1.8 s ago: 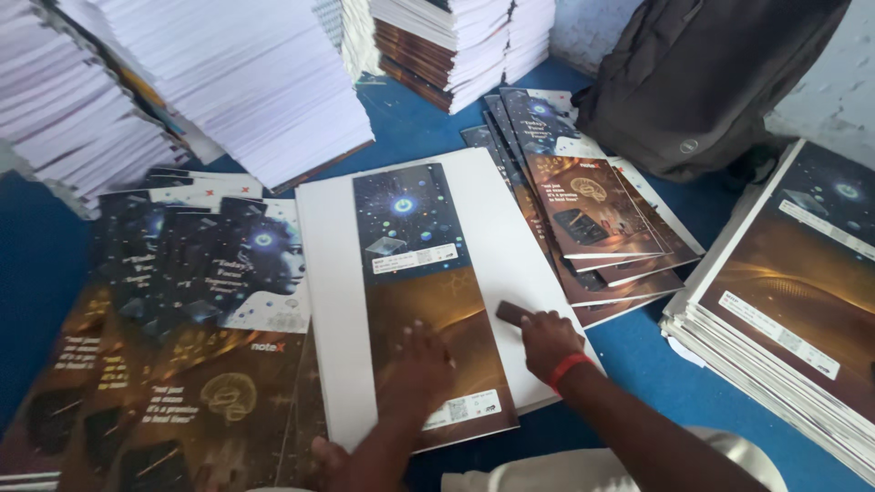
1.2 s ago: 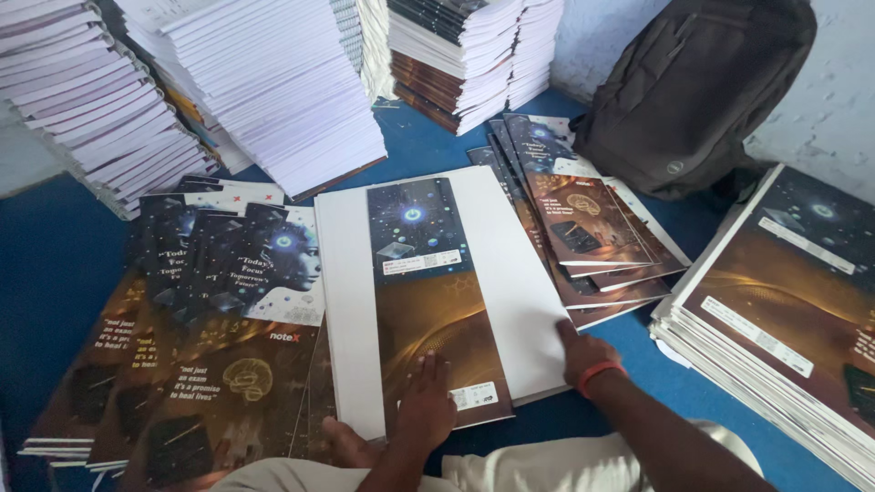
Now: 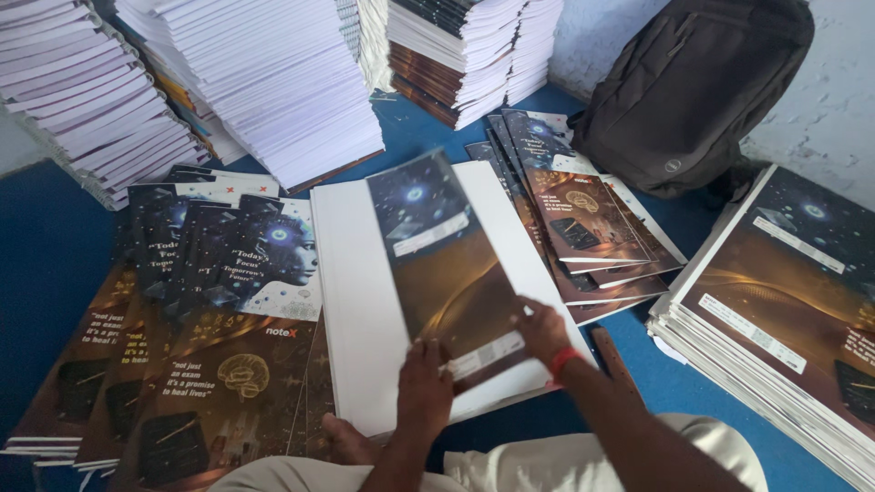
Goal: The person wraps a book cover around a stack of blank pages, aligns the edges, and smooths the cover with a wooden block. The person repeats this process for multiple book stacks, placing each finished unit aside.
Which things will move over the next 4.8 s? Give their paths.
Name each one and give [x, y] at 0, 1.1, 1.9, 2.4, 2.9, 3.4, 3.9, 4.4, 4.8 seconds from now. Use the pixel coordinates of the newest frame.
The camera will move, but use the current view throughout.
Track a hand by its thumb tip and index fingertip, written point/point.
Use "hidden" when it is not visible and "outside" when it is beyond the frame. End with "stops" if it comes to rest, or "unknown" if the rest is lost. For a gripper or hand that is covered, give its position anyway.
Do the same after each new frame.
folded notebook with blue and brown cover: [444, 271] [567, 185] [587, 194] stops
cover sheet with blank white pages: [366, 307] [366, 307] [366, 307] [366, 307] [439, 288] [443, 282] [450, 280] [474, 277] [465, 280]
left hand: [447, 369]/[431, 339] [439, 373]/[421, 350] [433, 373]/[415, 348] [422, 372]/[396, 346] [428, 376]/[402, 344] [451, 377]/[430, 347] [425, 366]/[397, 343] [409, 359]/[384, 338] [397, 356]/[367, 338]
right hand: [511, 315]/[519, 304] [585, 219]/[592, 220] [535, 298]/[536, 287] [540, 306]/[560, 291] [547, 287]/[557, 273] [543, 261]/[553, 250] [567, 243]/[560, 204] [586, 232]/[582, 203] [565, 241]/[558, 207]

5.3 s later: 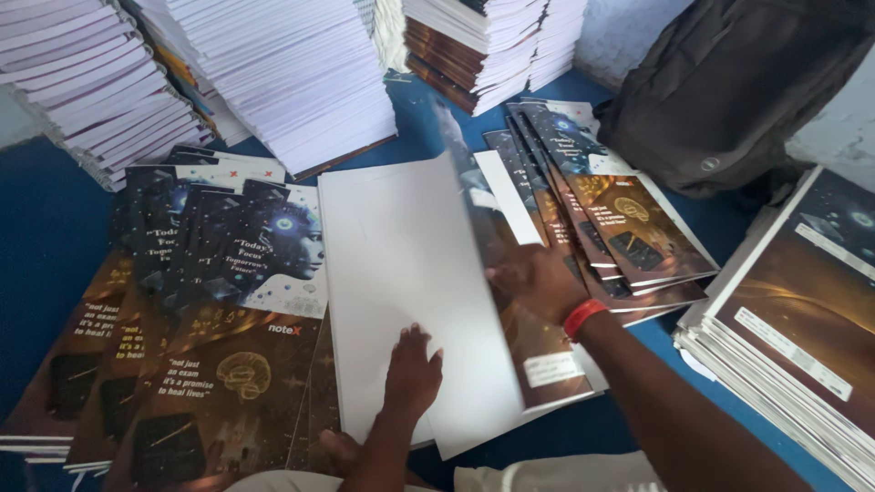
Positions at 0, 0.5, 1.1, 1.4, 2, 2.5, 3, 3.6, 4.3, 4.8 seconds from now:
brown wooden block: [642, 379] [642, 379] [642, 379] [642, 379] [642, 379] [642, 379] [642, 379] [642, 379] [642, 379] [646, 403]
cover sheet with blank white pages: [499, 294] [468, 285] [461, 287] [461, 293] [455, 290] stops
left hand: [439, 352]/[426, 333] [444, 316]/[436, 322] [424, 330]/[394, 318] [406, 314]/[378, 307] [406, 306]/[376, 301] [405, 311]/[383, 301] [420, 328]/[421, 316] [434, 330]/[419, 300] [429, 319]/[428, 287] [431, 323]/[429, 287]
right hand: [498, 274]/[495, 250] [461, 312]/[440, 293] [454, 295]/[454, 232] [444, 305]/[442, 244] [441, 308]/[437, 250] [442, 309]/[439, 253] [443, 311]/[439, 253] [448, 311]/[440, 256] [506, 325]/[492, 292] [621, 354]/[624, 347]

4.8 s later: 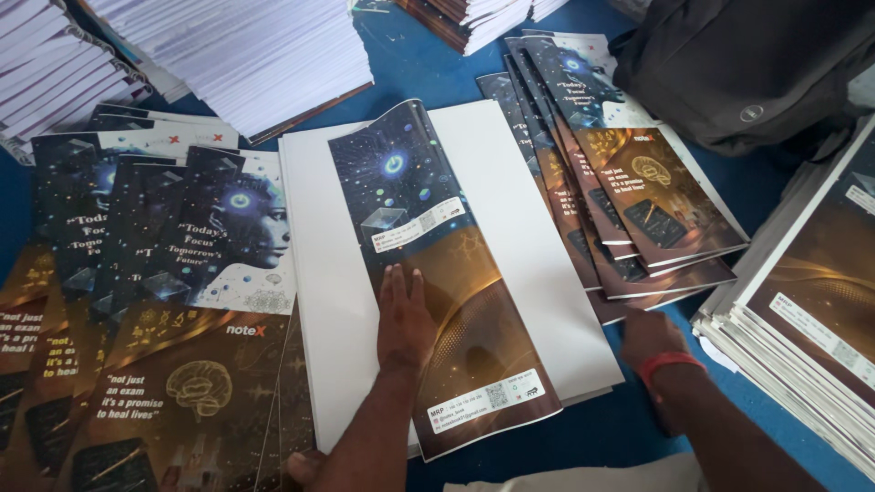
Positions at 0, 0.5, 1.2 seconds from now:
brown wooden block: [654, 383] [634, 361] [438, 243]
right hand: [631, 337]/[635, 327] [627, 367]/[639, 361] [475, 265]/[449, 247]

